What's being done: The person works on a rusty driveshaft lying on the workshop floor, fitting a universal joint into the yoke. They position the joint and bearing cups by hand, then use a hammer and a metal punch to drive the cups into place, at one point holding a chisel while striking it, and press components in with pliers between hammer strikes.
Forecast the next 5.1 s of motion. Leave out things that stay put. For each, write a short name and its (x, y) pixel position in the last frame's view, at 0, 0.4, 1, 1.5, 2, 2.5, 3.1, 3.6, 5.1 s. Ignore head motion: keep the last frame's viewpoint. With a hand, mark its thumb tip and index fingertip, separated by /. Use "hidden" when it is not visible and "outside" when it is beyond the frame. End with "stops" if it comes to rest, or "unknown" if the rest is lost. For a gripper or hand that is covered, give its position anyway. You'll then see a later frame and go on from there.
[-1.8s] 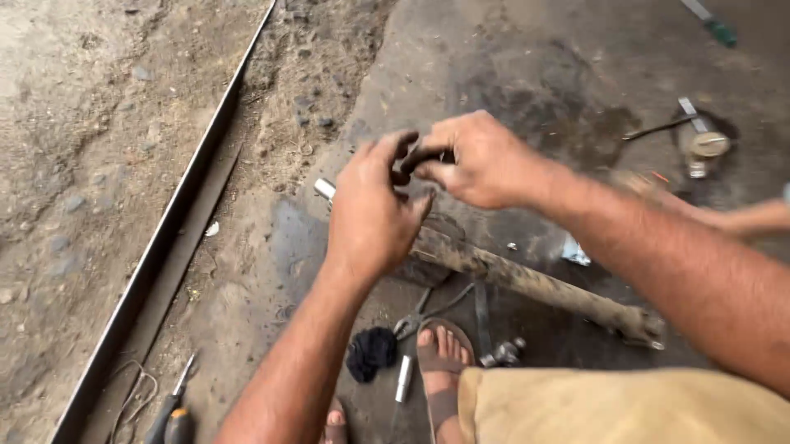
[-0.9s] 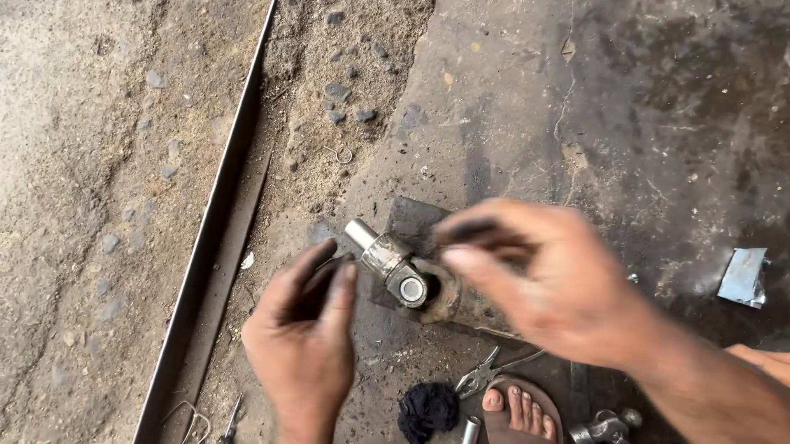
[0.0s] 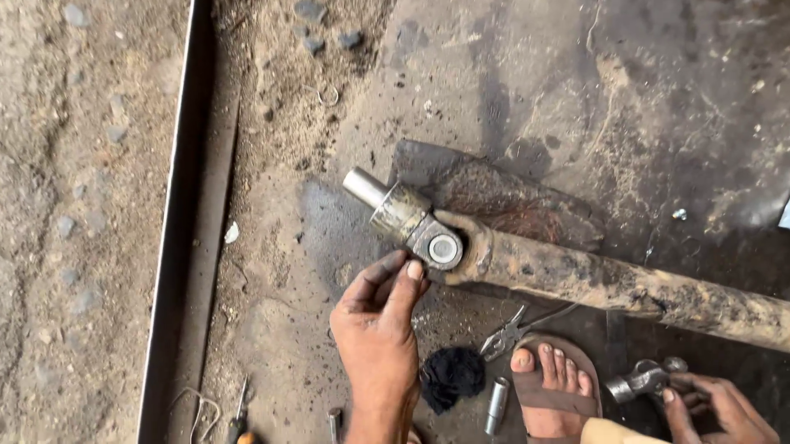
rusty driveshaft with universal joint yoke: (580, 279) (618, 300) (573, 290) (573, 291) (779, 333) hidden hidden (782, 317) (627, 279)
dark rectangular metal block: (496, 207) (496, 207) (496, 207) (496, 207) (468, 201) (498, 253) (555, 235) stops
left hand: (411, 272)/(404, 258) (408, 264)/(404, 255) (400, 260)/(398, 251) (398, 260)/(387, 248) (431, 256)/(409, 248) (453, 224)/(425, 216) (433, 222)/(406, 217) (416, 244)/(393, 233) (408, 281)/(410, 273)
right hand: (673, 396)/(683, 381) (630, 327)/(681, 271) (612, 340)/(656, 271) (601, 330)/(643, 260) (500, 346)/(546, 276) (474, 322)/(528, 239) (559, 338)/(576, 283) (597, 299)/(628, 236) (626, 306)/(649, 245)

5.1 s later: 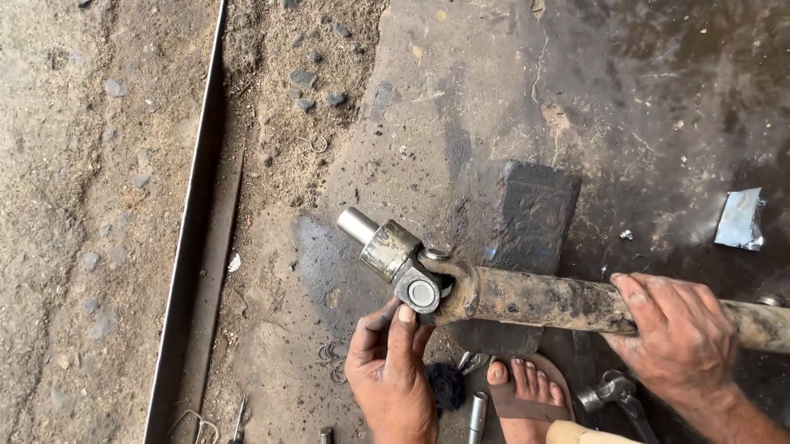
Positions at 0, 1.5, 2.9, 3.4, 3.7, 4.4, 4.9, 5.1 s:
rusty driveshaft with universal joint yoke: (580, 306) (589, 320) (595, 379) (600, 400) (589, 384) (568, 377) (577, 370) (576, 368)
ball-peen hammer: (631, 411) (631, 411) outside outside outside outside outside outside
left hand: (402, 312)/(404, 304) (439, 317)/(414, 294) (449, 319)/(434, 295) (457, 319)/(452, 296) (457, 307)/(444, 281) (453, 309)/(448, 280) (452, 294)/(442, 266) (454, 296)/(443, 266)
right hand: (607, 335)/(621, 277) (598, 343)/(633, 292) outside outside/(294, 385) (353, 432)/(321, 358) (309, 413)/(300, 350) (309, 390)/(306, 315) (317, 386)/(316, 327)

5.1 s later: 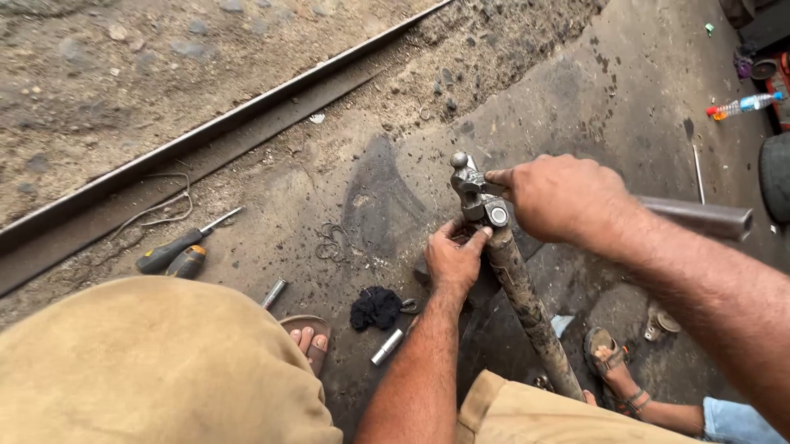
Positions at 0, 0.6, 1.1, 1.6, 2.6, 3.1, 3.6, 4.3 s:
rusty driveshaft with universal joint yoke: (521, 296) (521, 280) (522, 275) (522, 285) (512, 292) (507, 295) (511, 302) (510, 301)
ball-peen hammer: (549, 195) (542, 168) (533, 156) (531, 196) (528, 199) (540, 210) (594, 243) (573, 292)
left hand: (487, 233)/(471, 223) (488, 224)/(470, 214) (491, 222)/(469, 207) (488, 224)/(470, 212) (481, 231)/(465, 223) (478, 235)/(465, 221) (476, 241)/(465, 221) (476, 257)/(460, 238)
right hand: (522, 190)/(492, 177) (511, 164)/(489, 146) (538, 180)/(548, 179) (539, 220)/(510, 182) (529, 217)/(502, 190) (542, 227)/(510, 193) (571, 277)/(578, 271) (551, 324)/(562, 322)

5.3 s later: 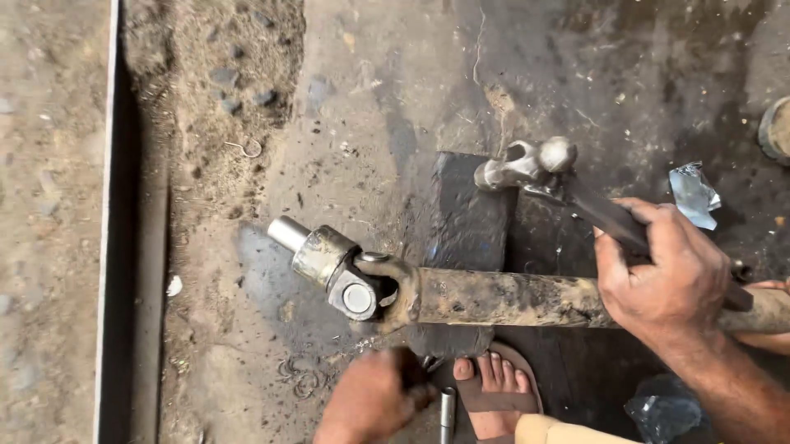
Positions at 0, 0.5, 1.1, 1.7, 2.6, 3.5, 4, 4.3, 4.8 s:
rusty driveshaft with universal joint yoke: (525, 300) (546, 307) (528, 324) (516, 344) (496, 344) (516, 339) (518, 342) (519, 341) (511, 329)
ball-peen hammer: (605, 216) (614, 222) (614, 225) (526, 222) (507, 268) (609, 197) (553, 253) (540, 275) (551, 266)
left hand: (428, 391)/(407, 367) (345, 229)/(332, 223) (339, 287)/(289, 275) (339, 315)/(324, 307) (332, 321)/(317, 307) (336, 320)/(313, 311) (311, 342)/(322, 307) (323, 327)/(327, 309) (323, 322)/(330, 301)
right hand: (607, 227)/(628, 208) (622, 246)/(640, 224) (614, 247)/(642, 230) (529, 264)/(510, 209) (521, 286)/(498, 228) (605, 237)/(602, 196) (576, 273)/(549, 245) (543, 281)/(518, 245) (545, 283)/(524, 242)

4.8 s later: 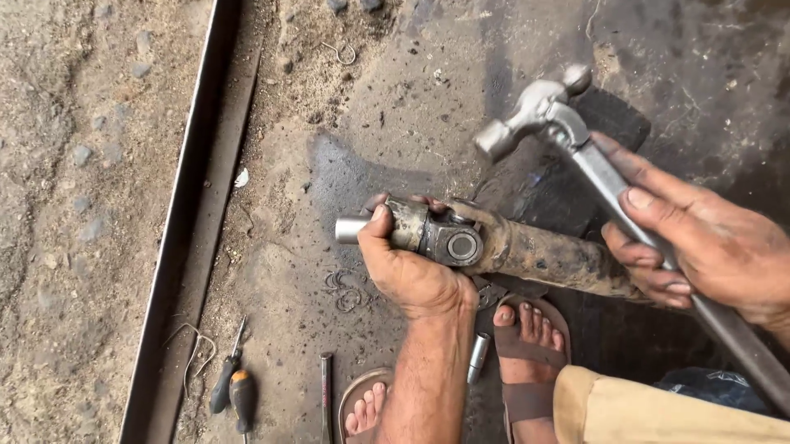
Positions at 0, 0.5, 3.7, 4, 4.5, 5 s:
rusty driveshaft with universal joint yoke: (555, 259) (563, 256) (677, 217) stops
ball-peen hammer: (617, 197) (613, 206) (633, 315) stops
left hand: (378, 214)/(386, 196) (376, 216)/(386, 197) (435, 321)/(435, 311) (576, 270)/(572, 217) (466, 241)/(471, 234) (470, 240)/(462, 211)
right hand: (615, 208)/(593, 169) (608, 216)/(576, 171) (606, 190)/(610, 161) (722, 112)/(725, 92) (507, 239)/(490, 223) (501, 228)/(495, 215)

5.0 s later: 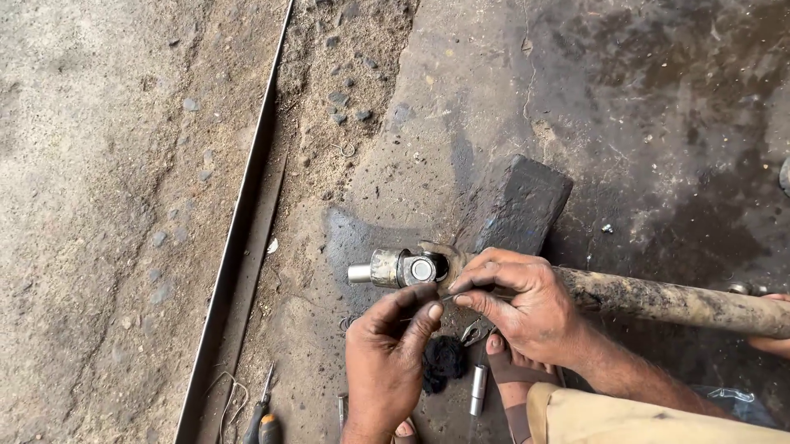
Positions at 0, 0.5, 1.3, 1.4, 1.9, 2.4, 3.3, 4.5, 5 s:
rusty driveshaft with universal joint yoke: (580, 290) (580, 290) (557, 274) (562, 274) (550, 269) (543, 271) (549, 273) (552, 276) (543, 278)
small metal snap ring: (442, 298) (434, 285) (408, 244) (417, 246) (421, 253) (417, 250) (419, 254) stops
left hand: (436, 309)/(432, 289) (428, 295)/(430, 294) (396, 245)/(397, 240) (404, 247)/(405, 244) (412, 253)/(411, 247) (411, 249)/(412, 246) (407, 255)/(410, 251) stops
right hand: (462, 301)/(456, 291) (455, 310)/(447, 298) (570, 287)/(567, 270) (596, 304)/(596, 287) (617, 327)/(617, 313) (612, 327)/(614, 313) (602, 326)/(605, 315) (610, 329)/(614, 314) unknown

